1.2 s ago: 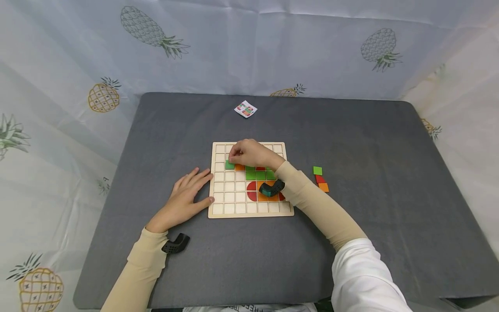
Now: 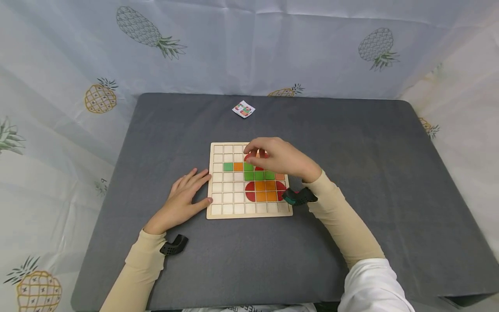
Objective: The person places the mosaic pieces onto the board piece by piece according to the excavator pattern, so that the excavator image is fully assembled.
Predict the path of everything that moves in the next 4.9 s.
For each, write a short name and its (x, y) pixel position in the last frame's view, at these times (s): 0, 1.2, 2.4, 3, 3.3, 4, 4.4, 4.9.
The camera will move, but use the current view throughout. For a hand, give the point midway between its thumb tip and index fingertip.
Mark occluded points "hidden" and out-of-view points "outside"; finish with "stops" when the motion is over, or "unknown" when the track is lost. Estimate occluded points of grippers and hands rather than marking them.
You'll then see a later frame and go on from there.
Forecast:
red quarter-circle tile: (318, 179) (318, 179) (302, 157) (297, 153) (295, 150) (250, 142) (223, 152) (216, 164)
right hand: (246, 158) (319, 162) (306, 152) (297, 154) (297, 151) (250, 145) (223, 152) (215, 167)

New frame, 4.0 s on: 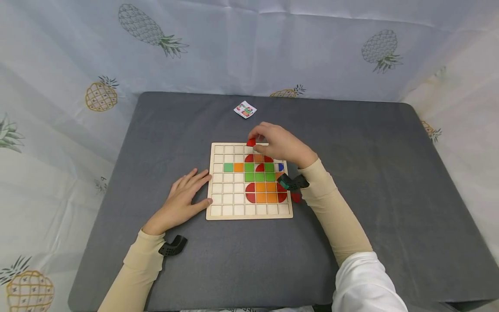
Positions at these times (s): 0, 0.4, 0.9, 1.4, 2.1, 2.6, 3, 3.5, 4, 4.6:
red quarter-circle tile: (251, 142) (224, 152) (217, 165) stops
right hand: (251, 145) (224, 152) (216, 167) (217, 170) (216, 167) (240, 154) (274, 149) (310, 150) (318, 156) (316, 160)

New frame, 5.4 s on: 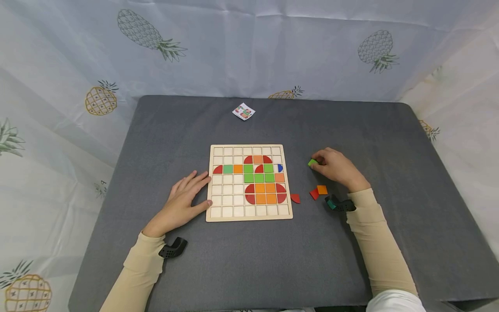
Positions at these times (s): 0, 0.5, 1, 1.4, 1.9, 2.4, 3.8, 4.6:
lime-green square tile: (312, 163) (304, 153) (267, 141) (239, 144) (221, 155) (216, 167) (215, 179) (217, 179)
right hand: (313, 163) (306, 152) (270, 141) (241, 143) (222, 154) (216, 165) (213, 177) (207, 170)

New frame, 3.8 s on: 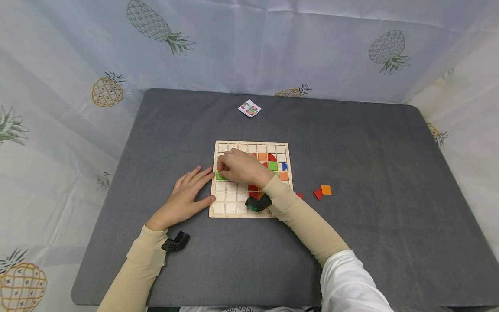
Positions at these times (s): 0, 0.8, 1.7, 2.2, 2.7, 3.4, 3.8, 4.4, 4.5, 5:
orange square tile: (326, 190) (326, 190) (326, 190) (326, 190) (326, 187) (312, 169) (293, 158) (266, 158) (262, 158) (232, 171)
right hand: (218, 174) (212, 167) (293, 170) (326, 186) (326, 190) (312, 172) (292, 162) (264, 161) (259, 162) (229, 174)

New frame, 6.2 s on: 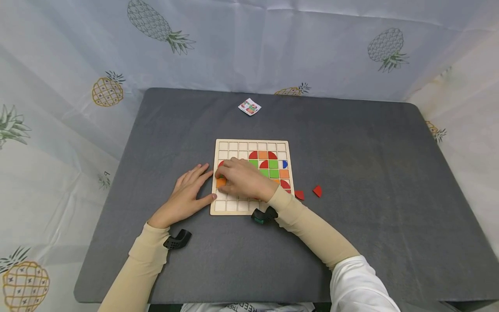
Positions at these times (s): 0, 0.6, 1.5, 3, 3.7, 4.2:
red quarter-circle tile: (317, 191) (317, 191) hidden (319, 190) (322, 188) (314, 173)
right hand: (216, 185) (218, 182) (286, 172) (320, 188) (321, 191) (312, 171)

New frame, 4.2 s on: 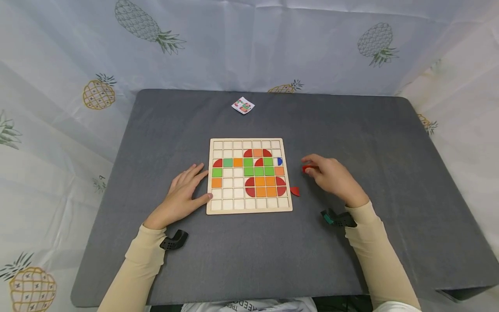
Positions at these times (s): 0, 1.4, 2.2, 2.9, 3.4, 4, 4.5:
red quarter-circle tile: (307, 169) (230, 180) (225, 194) stops
right hand: (305, 168) (234, 180) (230, 194) (236, 193) (222, 192) stops

